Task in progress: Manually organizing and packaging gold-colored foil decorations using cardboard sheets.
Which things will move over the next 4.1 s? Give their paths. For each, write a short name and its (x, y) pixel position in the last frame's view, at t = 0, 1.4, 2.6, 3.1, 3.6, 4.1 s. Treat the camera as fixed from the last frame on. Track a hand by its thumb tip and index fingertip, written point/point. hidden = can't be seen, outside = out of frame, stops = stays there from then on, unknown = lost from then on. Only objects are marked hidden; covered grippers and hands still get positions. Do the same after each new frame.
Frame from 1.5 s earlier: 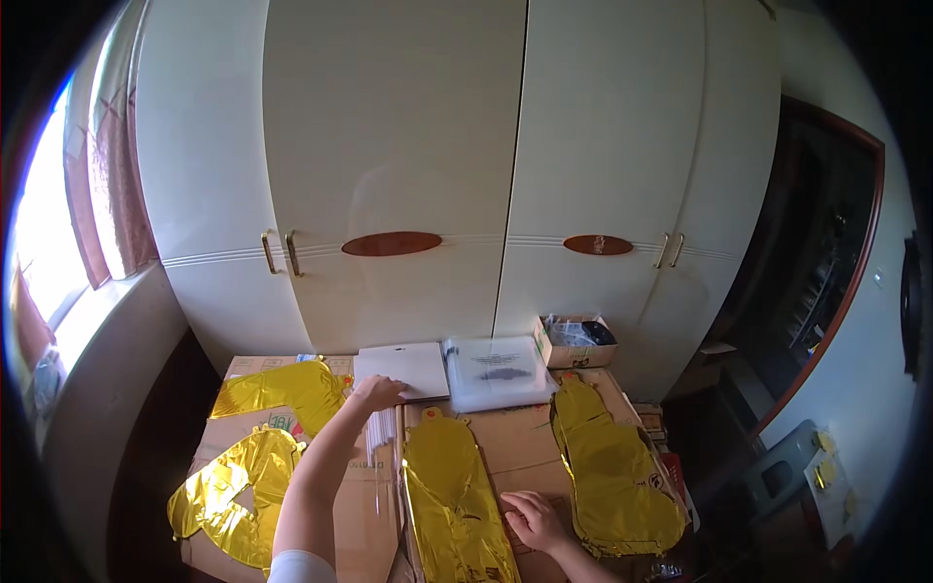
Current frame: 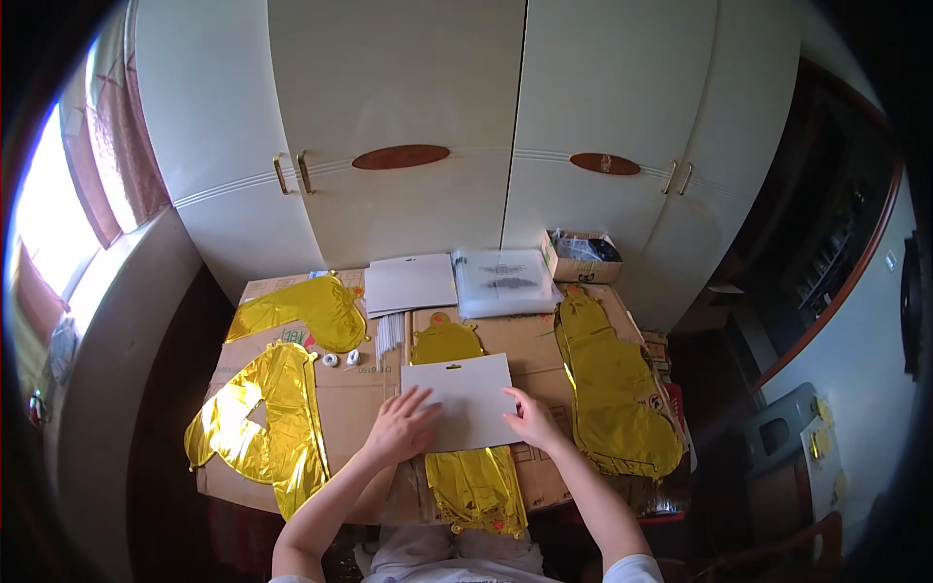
left hand: (430, 433)/(440, 402) (445, 443)/(460, 434) (478, 434)/(502, 424) (476, 434)/(501, 425) (476, 431)/(501, 412) unknown
right hand: (504, 415)/(504, 388) (519, 511)/(495, 500) (501, 479)/(483, 471) (507, 481)/(491, 475) (501, 467)/(486, 461) (503, 482)/(488, 477)

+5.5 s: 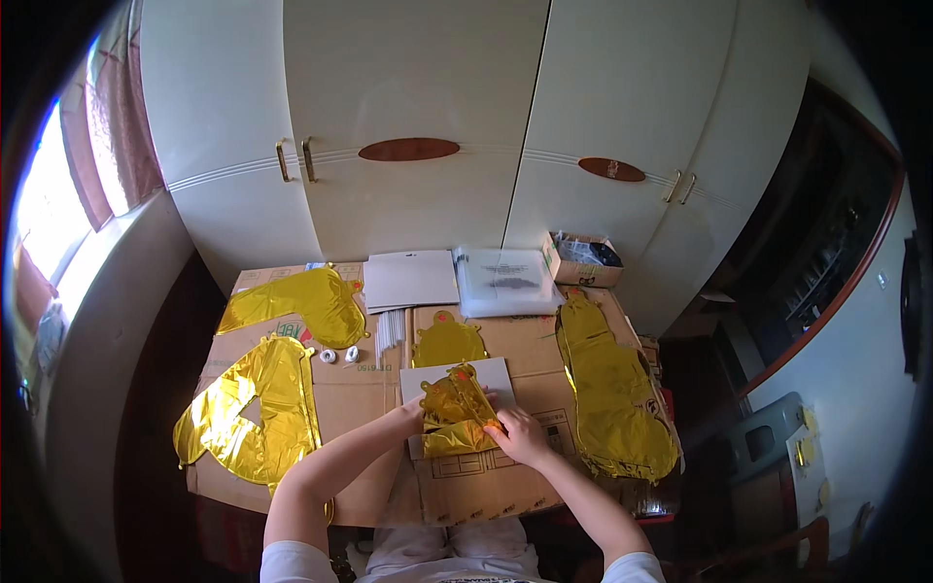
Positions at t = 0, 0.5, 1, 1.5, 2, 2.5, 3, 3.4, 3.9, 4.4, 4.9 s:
white cardboard sheet with hang hole: (459, 405) (457, 406) (458, 406) (460, 404) (460, 406) (460, 406) (460, 406) (460, 406) (462, 398) (541, 305) (553, 365)
long gold foil balloon: (456, 408) (453, 409) (455, 407) (455, 404) (456, 405) (456, 401) (457, 403) (457, 398) (459, 396) (455, 384) (455, 384)
left hand: (466, 417)/(486, 398) (409, 425)/(413, 403) (424, 436)/(414, 407) (433, 445)/(432, 425) (490, 493)/(477, 444) (490, 494)/(477, 443) (492, 493)/(474, 443) (503, 483)/(489, 429) (505, 484)/(501, 436) unknown
right hand: (486, 427)/(500, 423) (482, 429)/(494, 424) (485, 426)/(496, 398) (481, 426)/(492, 396) (483, 427)/(492, 398) (490, 447)/(488, 430) (497, 454)/(494, 432) (505, 437)/(497, 425) (495, 362)/(496, 358) (593, 300)/(594, 299) (603, 352)/(611, 343)

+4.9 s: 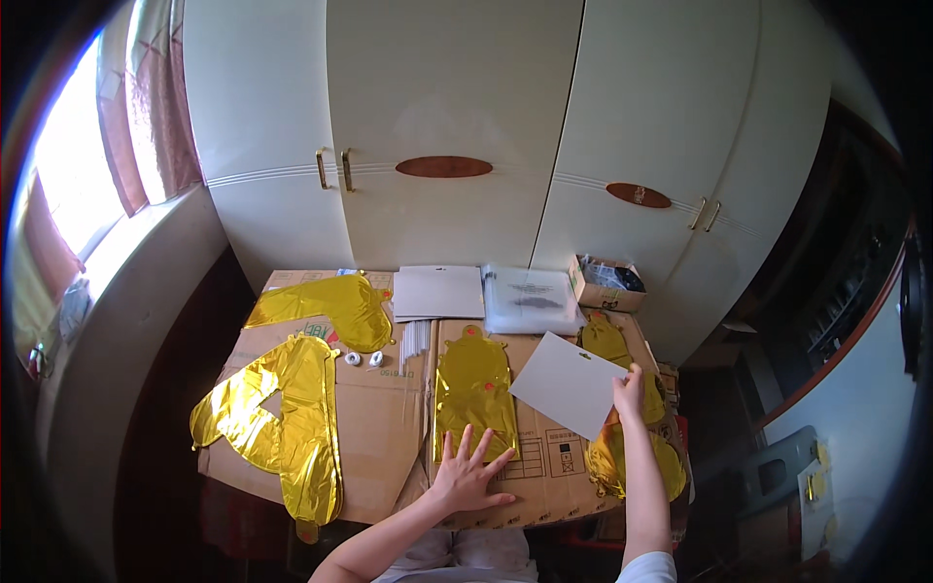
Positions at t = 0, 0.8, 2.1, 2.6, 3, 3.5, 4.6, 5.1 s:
right hand: (620, 375)/(629, 366) (512, 457)/(504, 442) (507, 459)/(500, 449) (507, 459)/(499, 449) (508, 459)/(500, 449) (508, 459)/(500, 449) (444, 478)/(436, 453) (445, 479)/(435, 453)

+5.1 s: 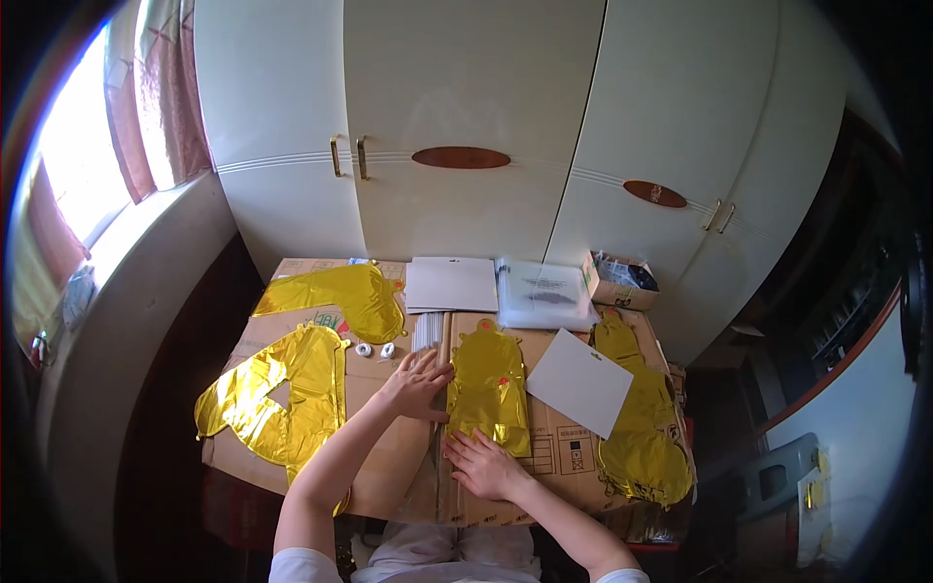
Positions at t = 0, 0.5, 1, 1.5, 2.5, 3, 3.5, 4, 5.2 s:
long gold foil balloon: (488, 391) (479, 392) (479, 395) (477, 395) (489, 398) (510, 421) (499, 420) (498, 420) (511, 423)
right hand: (454, 473)/(446, 447) (456, 470)/(449, 442) (457, 468)/(450, 441) (457, 468)/(451, 441) (497, 454)/(500, 420) (525, 480)/(530, 449) (526, 478)/(532, 449) unknown

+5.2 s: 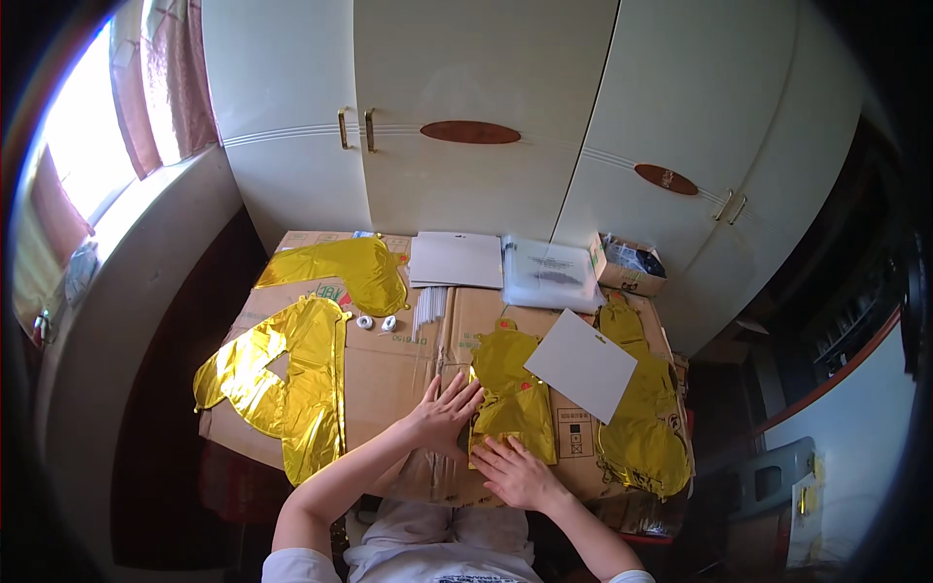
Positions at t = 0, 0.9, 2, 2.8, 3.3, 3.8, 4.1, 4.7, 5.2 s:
white cardboard sheet with hang hole: (580, 364) (580, 364) (580, 364) (590, 357) (537, 448) (517, 445) (513, 437) stops
long gold foil balloon: (510, 396) (530, 389) (552, 400) (605, 391) stops
left hand: (461, 462)/(479, 389) (462, 452)/(477, 422) (469, 390)/(470, 357) (508, 511)/(513, 472) (475, 488)/(480, 456) (468, 480)/(470, 448) (502, 472)/(512, 443) (503, 468)/(514, 441) (518, 468)/(518, 426)
right hand: (485, 483)/(473, 458) (483, 485)/(470, 460) (479, 484)/(467, 459) (580, 396)/(577, 377) (548, 490)/(541, 474) (522, 498)/(514, 482) (519, 491)/(513, 476) (524, 428)/(525, 407) (525, 429)/(525, 409)

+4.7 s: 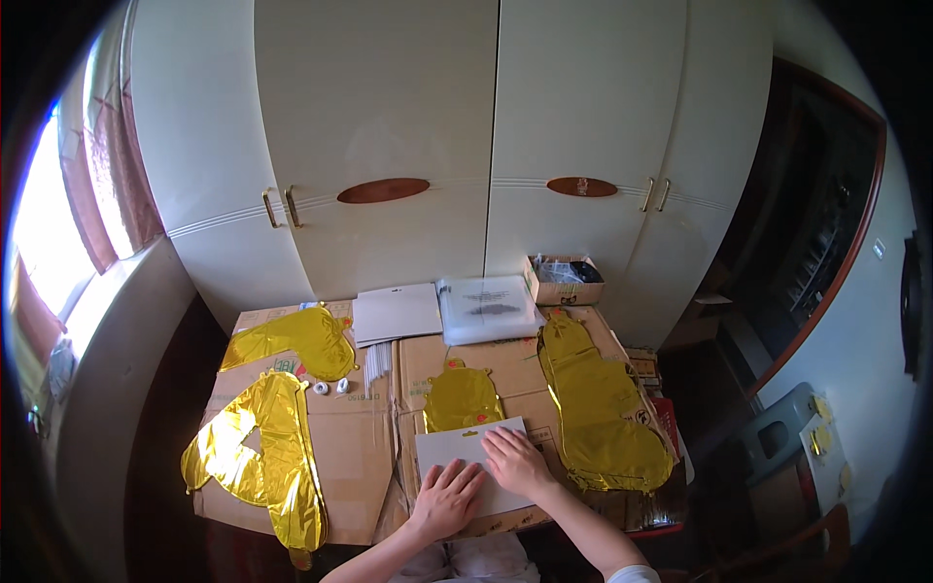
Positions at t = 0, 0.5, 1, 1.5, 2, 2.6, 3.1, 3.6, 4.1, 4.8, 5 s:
long gold foil balloon: (462, 401) (462, 401) (462, 400) (470, 397) (468, 406) (469, 454) (484, 454) (483, 456) (483, 461) (467, 460) (468, 460)
left hand: (478, 499)/(482, 472) (492, 497)/(482, 457) (491, 495)/(482, 456) (498, 495)/(490, 455) (495, 495)/(486, 456) (489, 499)/(482, 470) (472, 452)/(475, 424) (490, 456)/(492, 428) (486, 457)/(485, 426) (447, 467)/(435, 435) (443, 469)/(435, 435)
right hand: (489, 459)/(485, 439) (491, 458)/(486, 440) (474, 376)/(489, 363) (477, 383)/(479, 368) (490, 408)/(485, 399) (505, 466)/(492, 462) (498, 472)/(496, 468) (506, 472)/(496, 466) (490, 451)/(495, 419) stops

